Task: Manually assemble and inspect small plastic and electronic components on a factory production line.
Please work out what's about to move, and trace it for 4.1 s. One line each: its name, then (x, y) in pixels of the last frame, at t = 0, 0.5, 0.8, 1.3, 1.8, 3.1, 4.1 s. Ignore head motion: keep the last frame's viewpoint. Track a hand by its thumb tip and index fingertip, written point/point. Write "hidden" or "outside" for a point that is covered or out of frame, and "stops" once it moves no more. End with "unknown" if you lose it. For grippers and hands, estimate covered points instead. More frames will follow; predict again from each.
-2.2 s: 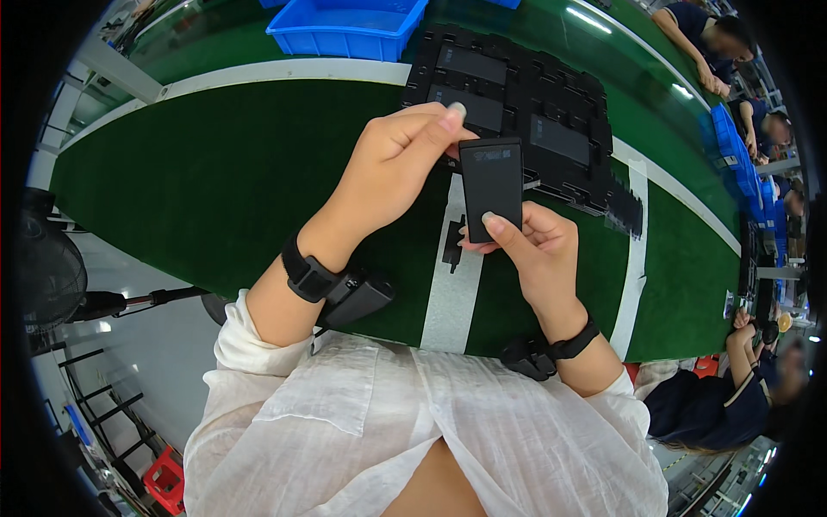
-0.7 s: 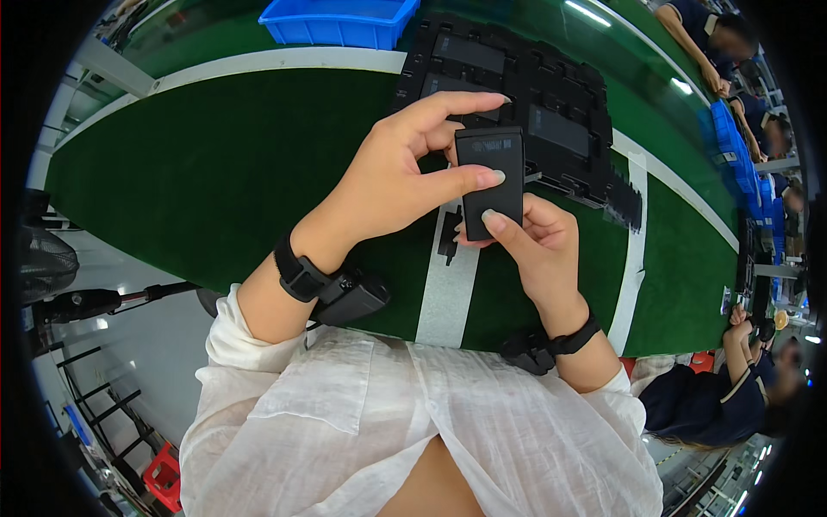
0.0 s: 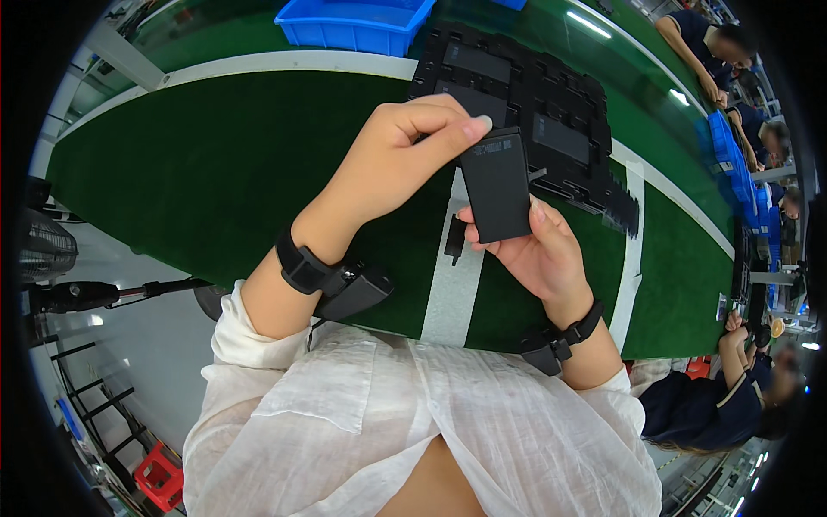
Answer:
flat black phone battery: (498, 185) (520, 206) (497, 219) (513, 216) (498, 259) hidden (496, 259)
left hand: (472, 131)/(491, 123) (444, 182)/(459, 172) (465, 181)/(468, 191) (441, 198)/(459, 179) (428, 264)/(461, 217) (427, 269)/(460, 219) (432, 287)/(457, 228)
right hand: (546, 200)/(481, 192) (567, 216)/(505, 205) (542, 224)/(489, 232) (555, 227)/(505, 225) (512, 290)/(503, 259) unknown

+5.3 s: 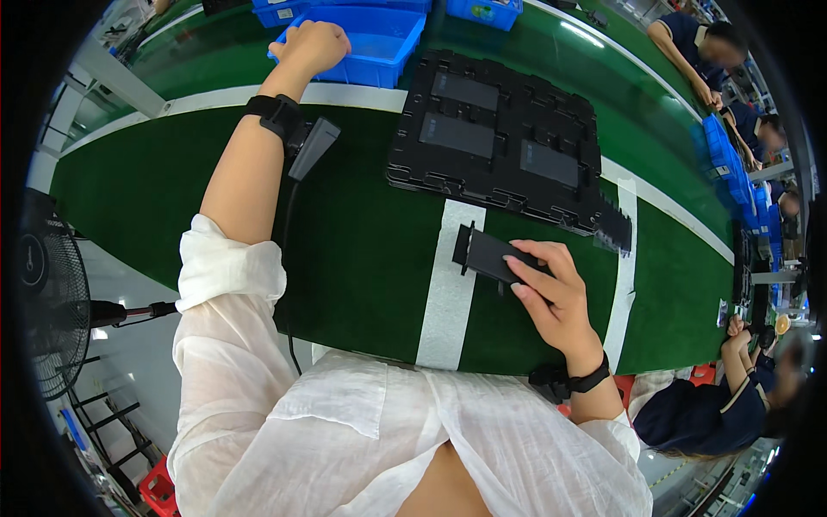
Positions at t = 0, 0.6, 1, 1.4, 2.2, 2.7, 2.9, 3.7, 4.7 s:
flat black phone battery: (501, 260) (526, 202) (495, 201) (487, 207) (470, 232) (472, 241) (475, 244) (483, 255) (483, 237)
small black adhesive film strip: (463, 246) (521, 151) (495, 143) (495, 150) (500, 194) (503, 195) (508, 199) (519, 217) (507, 195)
left hand: (332, 44)/(340, 46) outside/(313, 2) (470, 143)/(474, 169) (497, 186)/(506, 184) (497, 249)/(491, 225) (496, 244)/(497, 229) (498, 248)/(503, 233) (504, 258)/(505, 257) (501, 238)/(505, 229)
right hand: (513, 290)/(506, 264) (562, 221)/(516, 206) (532, 209)/(478, 199) (516, 225)/(470, 216) (523, 231)/(523, 226) (529, 234)/(524, 234) (533, 237)/(525, 232) (523, 255)/(525, 257) (524, 217)/(519, 216)

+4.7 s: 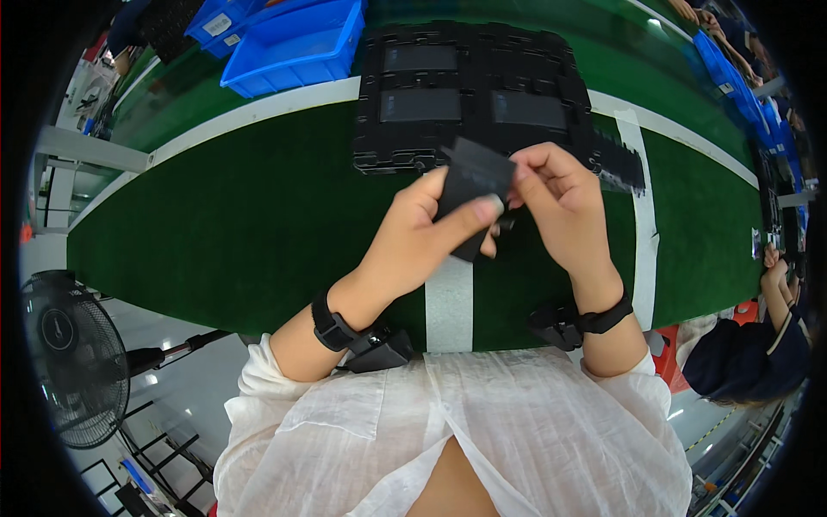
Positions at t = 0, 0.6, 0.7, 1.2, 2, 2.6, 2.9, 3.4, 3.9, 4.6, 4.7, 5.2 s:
flat black phone battery: (470, 207) (457, 183) (460, 183) (469, 206) (480, 194) (481, 193) (486, 198) (503, 195) (480, 190) (476, 217) (477, 216) (481, 204)
small black adhesive film strip: (483, 156) (444, 116) (439, 115) (431, 160) (481, 130) (498, 152) (506, 163) (517, 178) (480, 133) hidden hidden hidden
left hand: (487, 205)/(494, 194) (450, 170)/(452, 141) (451, 174)/(443, 131) (452, 196)/(429, 105) (502, 234)/(514, 161) (484, 205)/(497, 192) (489, 217)/(506, 171) (478, 216)/(504, 164) (490, 223)/(500, 160) (451, 204)/(473, 136) (451, 205)/(469, 134) (440, 199)/(431, 138)
right hand: (512, 175)/(506, 175) (480, 209)/(479, 223) (486, 202)/(481, 220) (521, 180)/(479, 194) (492, 197)/(478, 204) (523, 187)/(525, 189) (524, 186)/(530, 192) (519, 188)/(525, 194) (493, 191)/(491, 204) (489, 206)/(496, 220) (490, 206)/(496, 220) (495, 196)/(497, 212)

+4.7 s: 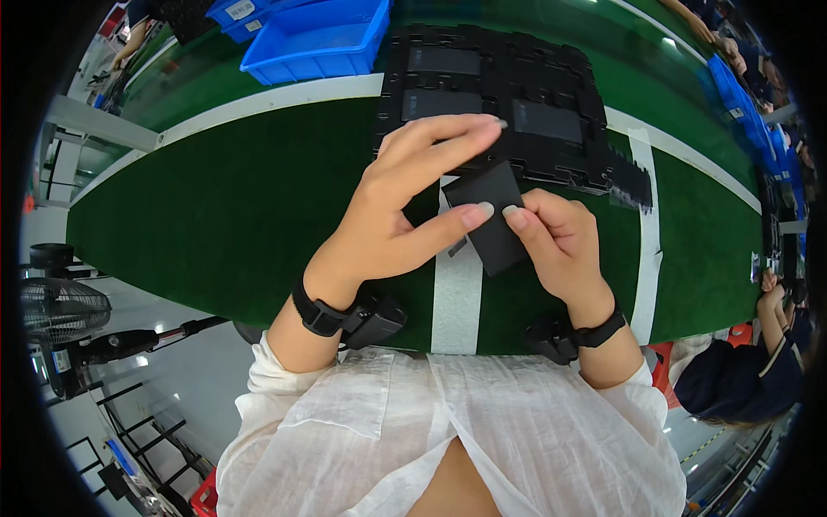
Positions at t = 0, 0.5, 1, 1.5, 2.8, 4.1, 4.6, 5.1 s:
flat black phone battery: (492, 220) (497, 209) (498, 221) (489, 223) (551, 74) (539, 76) stops
left hand: (468, 207)/(492, 139) (455, 200)/(452, 139) (492, 258)/(498, 159) (470, 182)/(453, 191) (445, 136)/(438, 145) unknown
right hand: (504, 211)/(508, 225) (510, 201)/(509, 218) (508, 205)/(510, 226) (494, 218)/(509, 233) (565, 94)/(558, 60) (516, 142)/(508, 123) (479, 203)/(475, 195) (491, 190)/(485, 187)

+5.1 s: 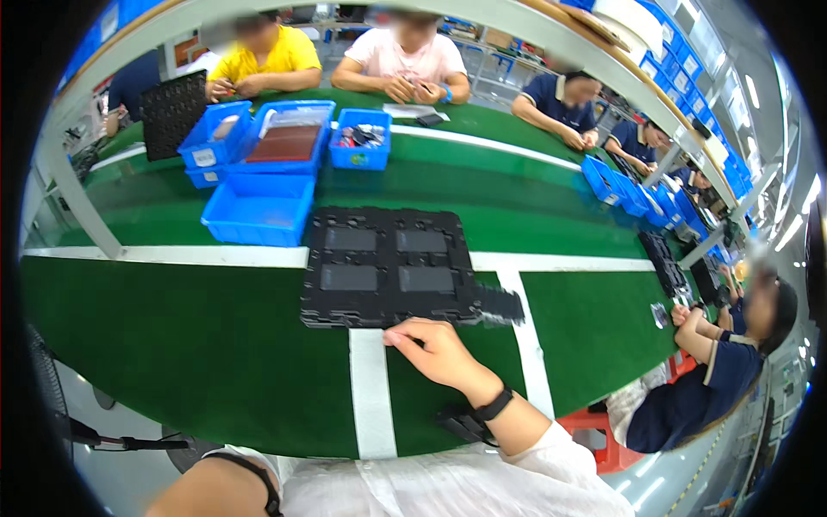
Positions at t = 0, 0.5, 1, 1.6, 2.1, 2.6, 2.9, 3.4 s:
right hand: (395, 335)/(391, 333) (469, 274)/(475, 253) (469, 281)/(473, 258) unknown

